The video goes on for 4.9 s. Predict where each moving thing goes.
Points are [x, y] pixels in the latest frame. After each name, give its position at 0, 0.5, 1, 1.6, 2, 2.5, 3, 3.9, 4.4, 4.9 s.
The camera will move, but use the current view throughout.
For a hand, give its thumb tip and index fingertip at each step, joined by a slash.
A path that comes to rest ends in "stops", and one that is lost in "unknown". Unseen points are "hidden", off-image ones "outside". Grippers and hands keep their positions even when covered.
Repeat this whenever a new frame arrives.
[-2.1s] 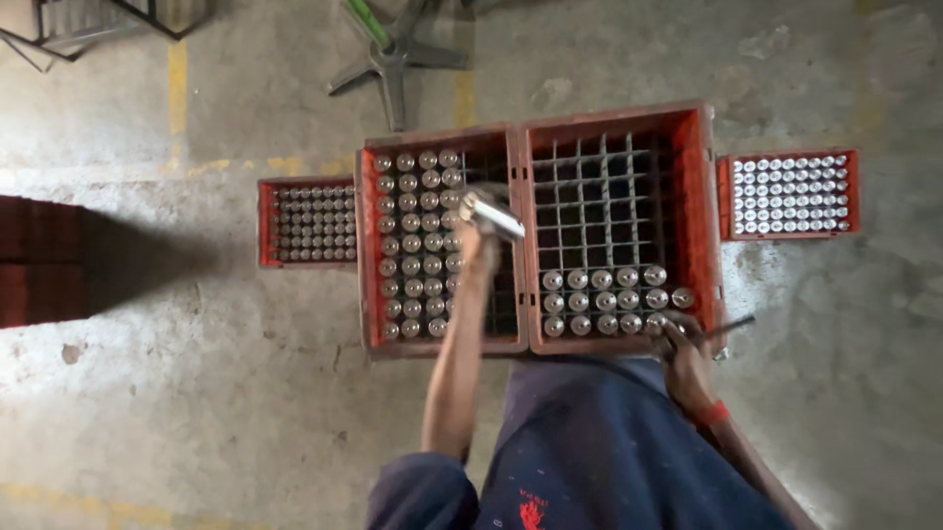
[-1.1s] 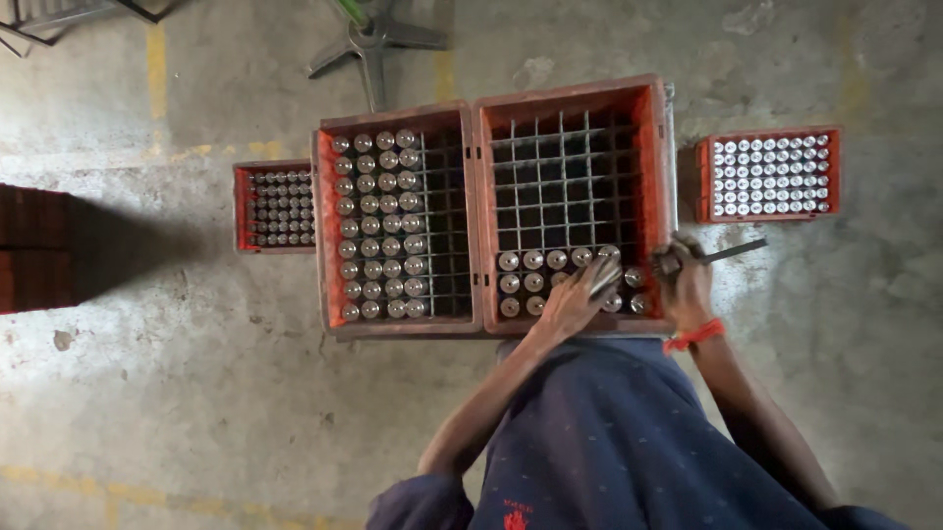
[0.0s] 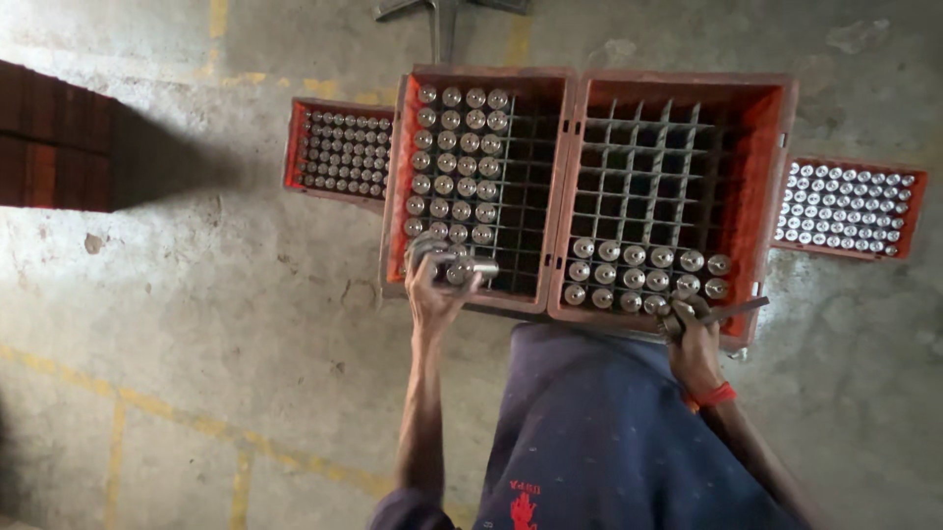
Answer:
dark metal tool with long flat handle: [707, 315] [688, 282] [695, 293] [738, 281] [722, 312] [715, 320] [696, 280] [744, 287] [682, 289] [731, 279]
shiny steel cylinder: [466, 271] [622, 305] [640, 312] [578, 230] [584, 224] stops
shiny steel cylinder: [473, 278] [473, 278] [473, 278] [473, 278] [467, 276] [459, 274] [608, 285] [611, 279] [635, 316] [604, 228]
left hand: [482, 273]/[465, 254] [622, 315]/[621, 292] [635, 329]/[632, 304] [580, 245]/[591, 216] [494, 275]/[478, 258] [474, 277]/[456, 263] [613, 288]/[610, 270] [621, 296]/[609, 265] [637, 336]/[637, 312] [600, 243]/[613, 223]
right hand: [666, 318]/[666, 302] [652, 272]/[657, 263] [660, 277]/[660, 272] [711, 266]/[716, 259] [685, 318]/[689, 291] [678, 322]/[683, 302] [661, 275]/[664, 264] [716, 267]/[719, 257] [641, 281]/[641, 270] [699, 278]/[707, 266]

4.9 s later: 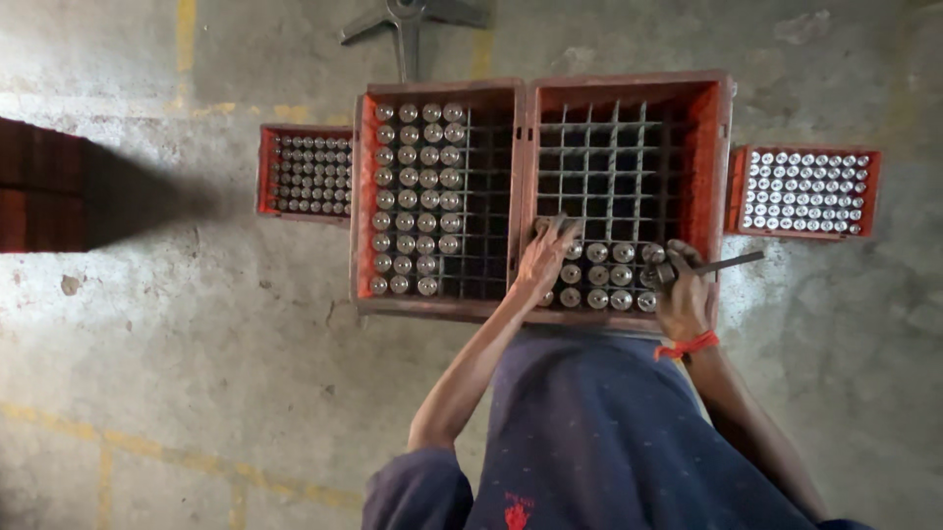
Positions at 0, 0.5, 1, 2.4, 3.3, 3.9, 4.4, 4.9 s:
dark metal tool with long flat handle: [695, 269] [681, 296] [654, 281] [697, 291] [649, 275] [725, 273] [707, 296] [670, 298]
shiny steel cylinder: [448, 244] [448, 244] [499, 248] [596, 228] stops
shiny steel cylinder: [449, 222] [449, 222] [449, 222] [449, 222] [603, 302] [610, 232] [621, 227] [621, 227]
shiny steel cylinder: [449, 200] [449, 200] [449, 200] [449, 200] [449, 200] [449, 200] [449, 200] [470, 231]
left hand: [568, 245]/[579, 224] [461, 253]/[445, 238] [526, 255]/[516, 246] [458, 227]/[442, 214] [604, 317]/[603, 298] [604, 250]/[626, 228] [455, 207]/[436, 187] [495, 228]/[476, 216]
right hand: [666, 271]/[672, 258] [672, 273]/[657, 283] [621, 271]/[618, 266] [691, 263]/[676, 271] [617, 264]/[618, 259] [703, 253]/[706, 244] [700, 270]/[692, 274] [648, 284]/[640, 285]

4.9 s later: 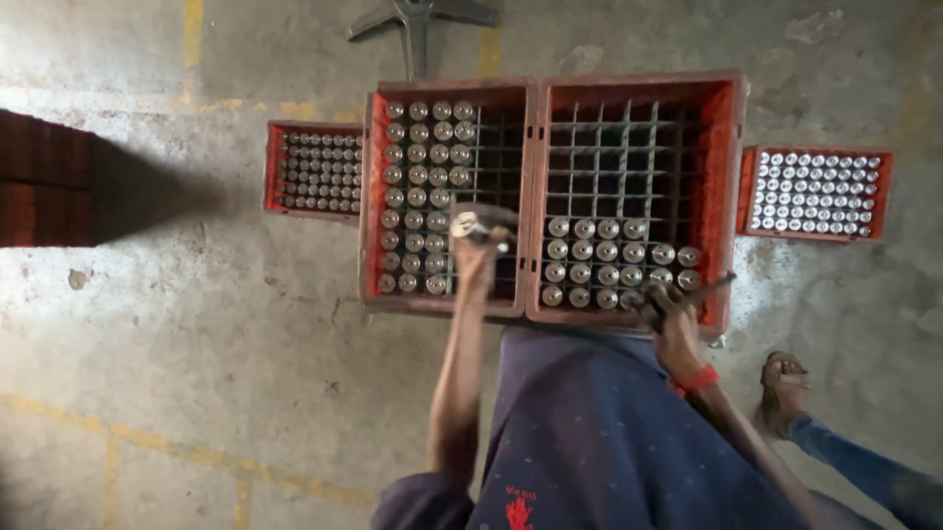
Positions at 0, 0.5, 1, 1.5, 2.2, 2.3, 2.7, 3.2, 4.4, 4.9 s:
dark metal tool with long flat handle: [681, 300] [660, 277] [751, 274] [739, 307] [666, 292] [660, 276] [645, 285] [759, 287] [689, 320] [655, 270]
shiny steel cylinder: [480, 231] [614, 301] [651, 242] [665, 229] stops
shiny steel cylinder: [460, 175] [460, 175] [460, 175] [460, 175] [477, 226] [515, 240] [604, 308] [663, 244] [692, 231] [692, 231]
shiny steel cylinder: [460, 153] [460, 153] [460, 153] [460, 153] [460, 153] [460, 153] [460, 153] [460, 153] [459, 170] [595, 304]
left hand: [506, 228]/[486, 216] [614, 317]/[608, 296] [639, 263]/[652, 227] [495, 207]/[485, 189] [505, 228]/[494, 213] [545, 247]/[537, 244] [611, 319]/[603, 299] [653, 268]/[664, 234] [472, 183]/[468, 167] [603, 318]/[597, 297]
right hand: [658, 286]/[650, 287] [628, 267]/[631, 260] [726, 252]/[728, 243] [747, 276]/[724, 280] [642, 284]/[636, 280] [627, 275]/[625, 267] [612, 274]/[614, 265] [738, 264]/[740, 256] [670, 300]/[657, 301] [618, 265]/[623, 255]

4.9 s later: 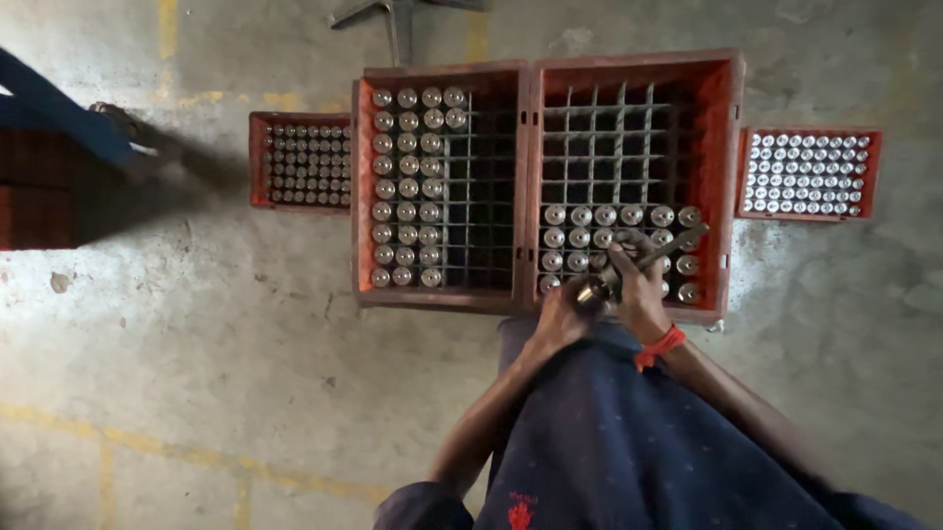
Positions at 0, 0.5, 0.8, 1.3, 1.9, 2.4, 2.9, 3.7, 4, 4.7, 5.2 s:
dark metal tool with long flat handle: [651, 255] [659, 270] [725, 248] [721, 287] [685, 309] [648, 243] [655, 244] [713, 293] [687, 291] [643, 205] [666, 216]
shiny steel cylinder: [592, 291] [620, 300] [584, 246] [549, 183] stops
shiny steel cylinder: [455, 118] [455, 118] [455, 118] [455, 118] [453, 122] [576, 278] [610, 282] [575, 179] stops
shiny steel cylinder: [454, 97] [454, 97] [454, 97] [454, 97] [454, 97] [454, 97] [454, 97] [454, 97] [450, 89] [575, 249] [599, 259]
left hand: [600, 305]/[593, 284] [624, 325]/[608, 303] [593, 262]/[578, 227] [516, 175]/[517, 170] [473, 126]/[455, 107] [593, 284]/[588, 265] [620, 303]/[612, 278] [470, 115]/[454, 91] [463, 84]/[449, 67] [591, 255]/[584, 228] [615, 265]/[608, 225]
right hand: [614, 251]/[619, 241] [626, 262]/[625, 254] [700, 236]/[702, 226] [711, 262]/[703, 264] [665, 288]/[652, 292] [617, 234]/[619, 225] [626, 255]/[623, 238] [725, 259]/[707, 262] [674, 246]/[662, 246] [611, 198]/[609, 186] [644, 202]/[638, 195]

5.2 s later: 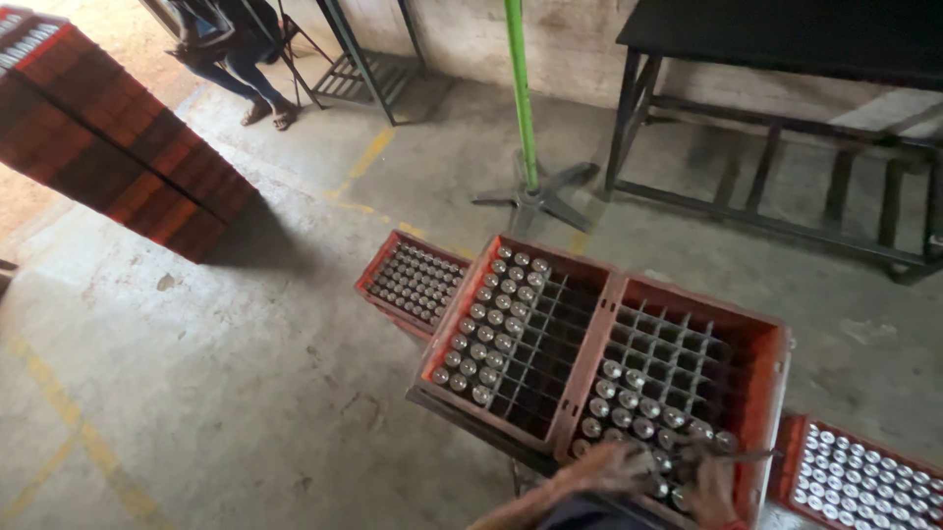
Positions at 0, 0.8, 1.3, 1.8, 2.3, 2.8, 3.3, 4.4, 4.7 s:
dark metal tool with long flat handle: [710, 458] [745, 508] [688, 448] [693, 449] [693, 452] [689, 457] [674, 466] [674, 459] [672, 457]
shiny steel cylinder: [637, 465] [657, 389] stops
left hand: [650, 483]/[651, 442] [602, 400]/[602, 388] [506, 152]/[465, 98] [550, 299]/[520, 249] [535, 398]/[526, 386] [478, 387]/[469, 368] [497, 412]/[482, 396] [499, 404]/[479, 388] [501, 405]/[479, 391]
right hand: [691, 435]/[687, 426] [731, 459]/[725, 449] [651, 438]/[660, 416] [679, 417]/[663, 412] [697, 419]/[673, 413] [675, 428]/[661, 424] [666, 437]/[648, 437] [656, 432]/[641, 435] [652, 424]/[641, 428]

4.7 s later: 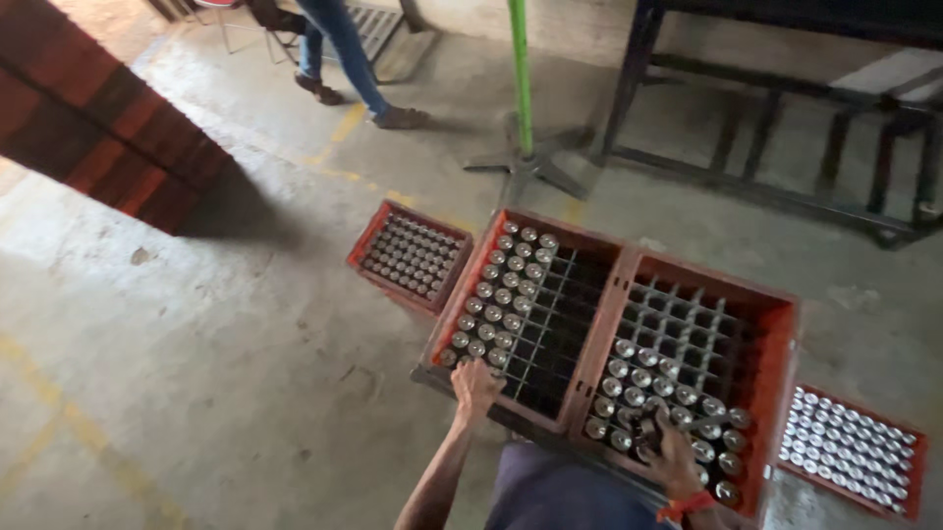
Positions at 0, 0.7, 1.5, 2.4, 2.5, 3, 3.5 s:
dark metal tool with long flat handle: [676, 428] [679, 376] [670, 403] [653, 399] [655, 393] [655, 404] [655, 408]
shiny steel cylinder: hidden hidden hidden [518, 369] [552, 388] [569, 409] [572, 418]
left hand: [506, 381]/[483, 368] [505, 376]/[486, 365] [506, 374]/[487, 365] [529, 356]/[531, 361] [573, 394]/[568, 391] [580, 430]/[578, 409] [584, 441]/[577, 420]
right hand: [657, 397]/[645, 401] [663, 357]/[646, 349] [653, 386]/[647, 377] [638, 379]/[626, 377] stops

